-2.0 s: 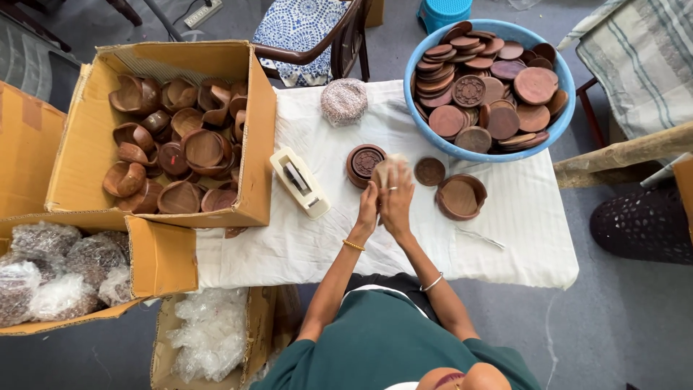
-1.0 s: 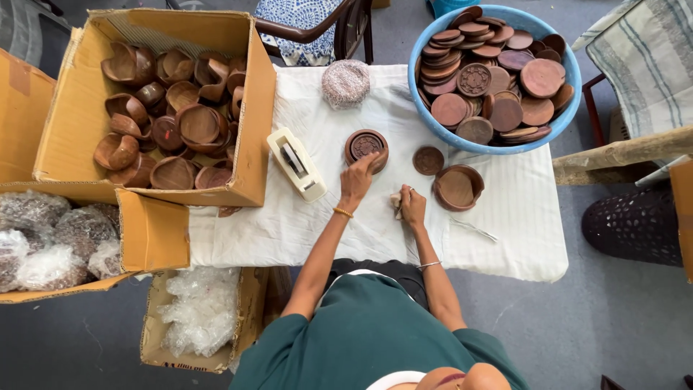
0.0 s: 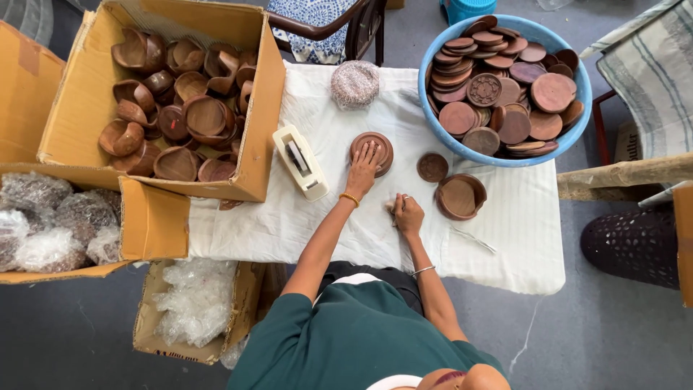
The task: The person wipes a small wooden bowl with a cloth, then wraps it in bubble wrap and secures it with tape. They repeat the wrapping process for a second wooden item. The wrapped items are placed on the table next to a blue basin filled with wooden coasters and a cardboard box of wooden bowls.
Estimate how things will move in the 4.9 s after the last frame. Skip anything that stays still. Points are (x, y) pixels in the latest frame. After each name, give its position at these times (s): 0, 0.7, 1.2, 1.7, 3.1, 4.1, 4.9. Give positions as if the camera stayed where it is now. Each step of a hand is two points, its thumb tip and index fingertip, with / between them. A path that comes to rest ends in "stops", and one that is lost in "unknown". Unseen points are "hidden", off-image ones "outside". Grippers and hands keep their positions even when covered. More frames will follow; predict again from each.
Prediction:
beige wiping cloth: (394, 209) (416, 207) (406, 235) (393, 228) (375, 222) stops
bubble wrap sheet: hidden hidden hidden hidden (205, 291) (368, 102) (353, 134)
left hand: (379, 164)/(380, 144) (258, 282)/(251, 267) (220, 305)/(187, 306) (225, 325)/(217, 325) (217, 285)/(180, 291) (231, 226)/(217, 221) (315, 136)/(313, 132)
right hand: (398, 193)/(401, 199) (389, 193)/(402, 182) (393, 220)/(403, 207) (395, 225)/(408, 211) (213, 281)/(214, 277) (363, 149)/(365, 144) (377, 169)/(378, 136)

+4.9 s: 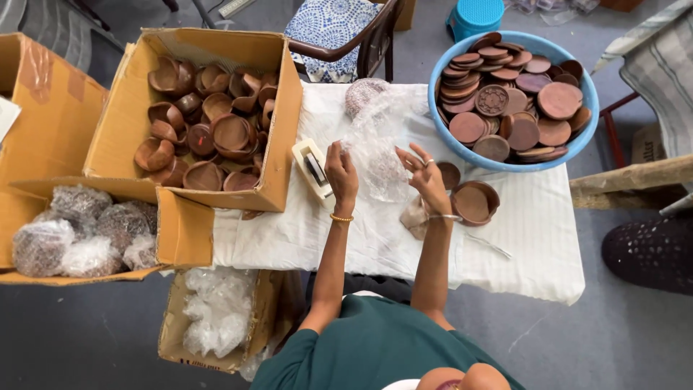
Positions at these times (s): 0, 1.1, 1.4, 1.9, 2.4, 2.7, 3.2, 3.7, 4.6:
beige wiping cloth: (415, 218) (415, 218) (393, 251) (501, 176) (506, 155) stops
bubble wrap sheet: (381, 146) (365, 201) (371, 193) (349, 189) (361, 179) (374, 189) (383, 190) (402, 176) (378, 193)
left hand: (344, 150)/(342, 146) (317, 148)/(319, 142) (320, 150)/(320, 141) (324, 153)/(320, 139) (335, 153)/(333, 140) (352, 152)/(336, 141) (362, 156)/(339, 139) (391, 183)/(382, 175) (339, 152)/(334, 154)
right hand: (406, 178)/(405, 148) (404, 200)/(418, 177) (392, 262)/(397, 244) (505, 181)/(521, 174) (503, 150)/(512, 141) (402, 170)/(423, 141) (417, 158)/(416, 163) (414, 149)/(448, 145) (419, 174)/(425, 168)

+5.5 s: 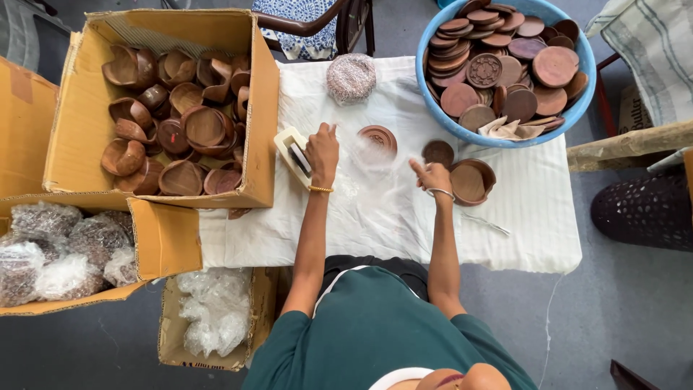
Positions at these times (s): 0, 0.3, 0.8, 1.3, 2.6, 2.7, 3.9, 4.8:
bubble wrap sheet: (374, 179) (360, 184) (363, 180) (385, 178) stops
left hand: (333, 127)/(328, 132) (339, 142)/(333, 141) (330, 136)/(328, 140) (339, 140)/(323, 131) (336, 137)/(343, 143) (334, 131)/(342, 136) (366, 179)/(360, 157) (352, 166)/(359, 168)
right hand: (408, 161)/(418, 179) (376, 207)/(380, 159) (394, 178)/(398, 174) (447, 141)/(454, 143) (439, 161)/(454, 140) (425, 164)/(443, 143) (407, 162)/(414, 155) (402, 159)/(406, 147)

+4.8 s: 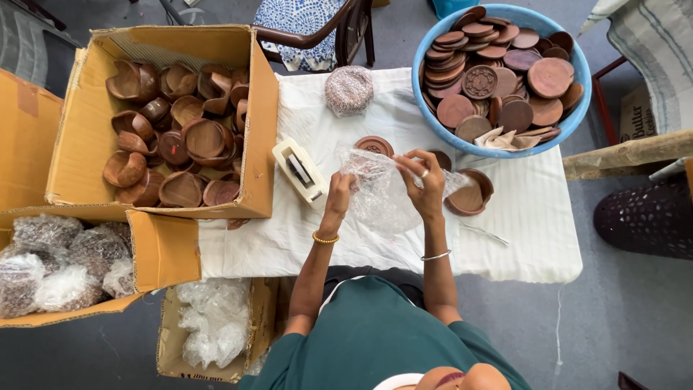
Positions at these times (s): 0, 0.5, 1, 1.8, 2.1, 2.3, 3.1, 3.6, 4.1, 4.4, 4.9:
bubble wrap sheet: (384, 192) (385, 193) (393, 206) (375, 203) (374, 180) (374, 170) (369, 172) (371, 170) (372, 164) (373, 163) (366, 156)
left hand: (350, 176)/(357, 178) (382, 187)/(375, 183) (377, 212)/(366, 214) (345, 136)/(334, 152) (339, 131)/(330, 130) (342, 131)/(336, 137) (339, 144)/(335, 151) (327, 129)/(328, 141) (359, 122)/(347, 108) (379, 181)/(376, 128) (364, 176)/(351, 119)
right hand: (397, 168)/(400, 156) (395, 166)/(398, 160) (431, 153)/(433, 154) (393, 183)/(406, 159) (409, 136)/(408, 133) (403, 123)/(405, 123) (381, 129)/(387, 131) (368, 179)/(367, 129) (382, 179)/(368, 127) (383, 175)/(369, 127) (377, 176)/(373, 120)

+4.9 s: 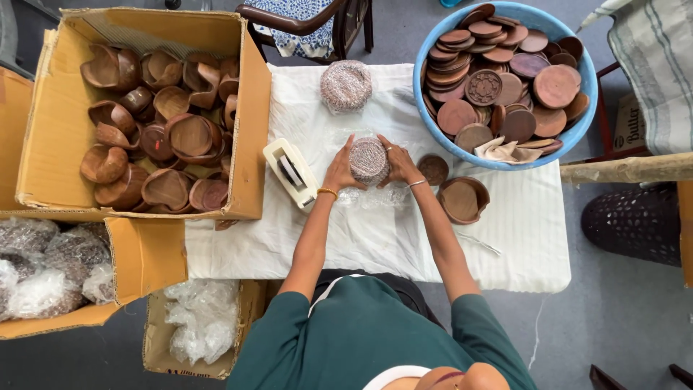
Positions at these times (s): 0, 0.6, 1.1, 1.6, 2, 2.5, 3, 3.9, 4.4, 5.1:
wooden holder filled with coasters: (368, 161) (368, 162) (372, 164) (372, 190) (370, 194) (365, 192) (365, 192) (367, 187) stops
bubble wrap sheet: (369, 170) (369, 172) (373, 170) (378, 178) (373, 184) (373, 191) (371, 187) (371, 184) (376, 183) (377, 184)
left hand: (367, 191)/(356, 133) (363, 186)/(346, 141) (369, 181)/(343, 151) (367, 175)/(346, 183) (362, 189)/(340, 181) (343, 202)/(338, 212) (348, 204)/(350, 207) (364, 216)/(356, 189) (365, 205)/(361, 173) (370, 197)/(368, 192)
right hand: (380, 191)/(378, 133) (374, 189)/(382, 140) (381, 174)/(398, 143) (395, 181)/(399, 181) (393, 186)/(402, 182) (391, 201)/(402, 190) (386, 190)/(389, 183) (374, 198)/(377, 195) (367, 195)/(375, 190) (365, 209)/(376, 189)

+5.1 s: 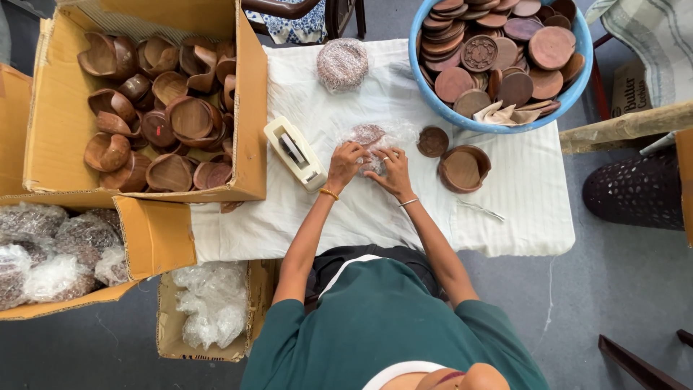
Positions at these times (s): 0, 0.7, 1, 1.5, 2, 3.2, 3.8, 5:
left hand: (369, 160)/(366, 155) (378, 152)/(364, 135) (375, 149)/(363, 127) (367, 149)/(372, 141) (372, 142)/(370, 137) (340, 147)/(338, 145) (344, 149)/(331, 136) (348, 141)/(348, 138)
right hand: (365, 171)/(374, 151) (364, 159)/(378, 136) (366, 155)/(371, 140) (371, 154)/(373, 143) (367, 150)/(380, 138) (361, 148)/(372, 147) (356, 144)/(354, 128) (355, 147)/(357, 139)

